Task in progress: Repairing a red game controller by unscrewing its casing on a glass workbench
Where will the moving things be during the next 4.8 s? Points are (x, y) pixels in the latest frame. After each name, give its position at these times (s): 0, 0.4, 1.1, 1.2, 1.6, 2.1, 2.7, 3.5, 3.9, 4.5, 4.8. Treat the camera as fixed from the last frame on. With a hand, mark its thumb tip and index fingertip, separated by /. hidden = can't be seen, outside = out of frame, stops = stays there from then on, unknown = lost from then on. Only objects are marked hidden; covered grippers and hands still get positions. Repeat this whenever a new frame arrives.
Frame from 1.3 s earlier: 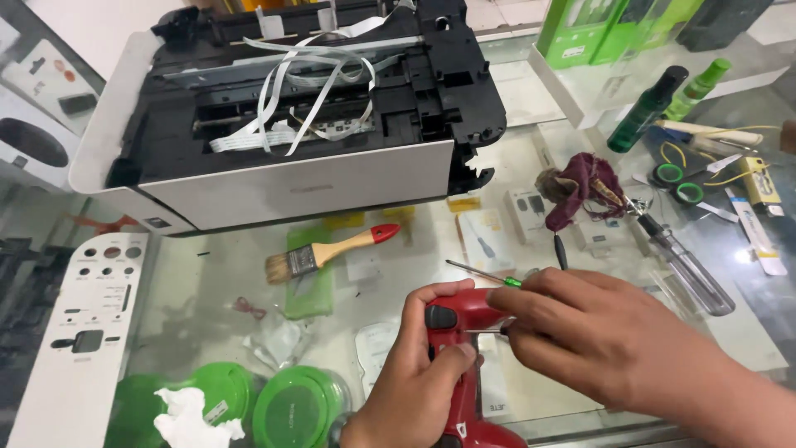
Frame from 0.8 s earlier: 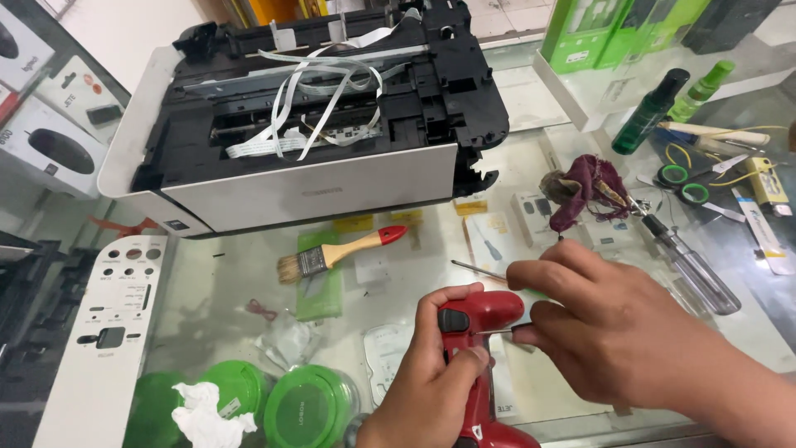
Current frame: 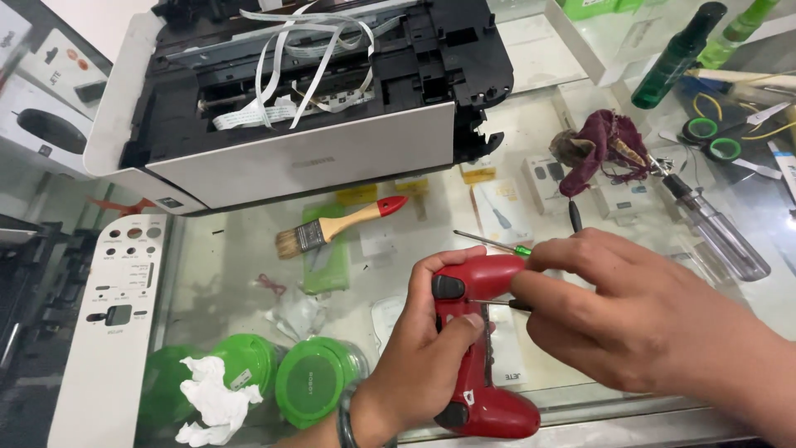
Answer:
red game controller: (476, 342) (476, 336) (498, 338) (499, 339) (500, 357) (499, 362) (496, 364) (499, 356) stops
small black screwdriver: (519, 304) (550, 231) (546, 239) (545, 240) (541, 256) (535, 265) (530, 269) (533, 258) (546, 262) stops
left hand: (473, 319)/(475, 259) (465, 306)/(452, 255) (476, 307)/(481, 281) (471, 302)/(489, 284) (470, 295)/(480, 301) (475, 297)/(475, 293) (477, 304)/(462, 302) (478, 299)/(474, 294) (329, 245)/(332, 251) (348, 258)/(359, 261) (334, 242)/(367, 223)
right hand: (534, 309)/(514, 280) (522, 259)/(542, 228) (507, 271)/(539, 271) (506, 273)/(544, 274) (501, 271)/(557, 288) (499, 274)/(545, 293) (499, 289)/(526, 291) (497, 275)/(542, 278) (515, 280)/(567, 288) (516, 277)/(567, 286) (517, 293)/(561, 287)

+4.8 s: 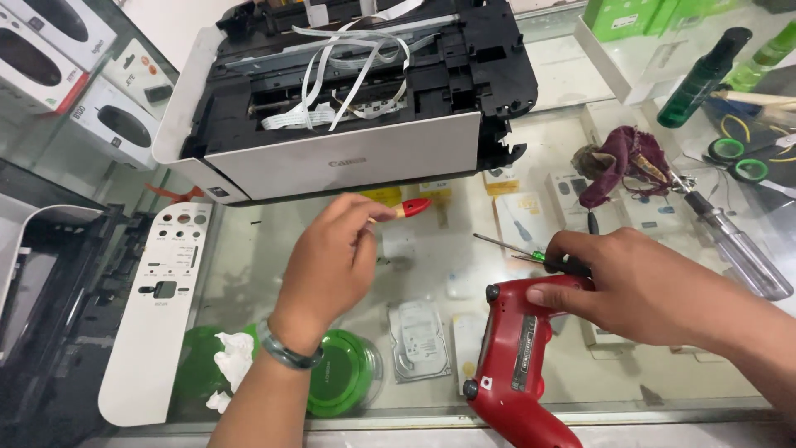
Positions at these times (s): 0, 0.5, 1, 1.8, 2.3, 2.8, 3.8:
red game controller: (516, 352) (505, 317) (485, 313) (496, 317) (510, 325) (507, 320) (524, 302)
small black screwdriver: (565, 265) (570, 224) (615, 164) (568, 229) (559, 242) (560, 236) (612, 216)
left hand: (363, 233)/(394, 218) (509, 343)/(505, 262) (484, 309)/(491, 251) (497, 310)/(492, 270) (444, 304)/(420, 234) (289, 203)/(287, 86) (517, 297)/(516, 262)
right hand: (532, 293)/(577, 290) (535, 247)/(544, 248) (634, 168)/(616, 177) (537, 236)/(524, 229) (526, 236)/(530, 250) (525, 230)/(531, 249) (580, 198)/(570, 220)

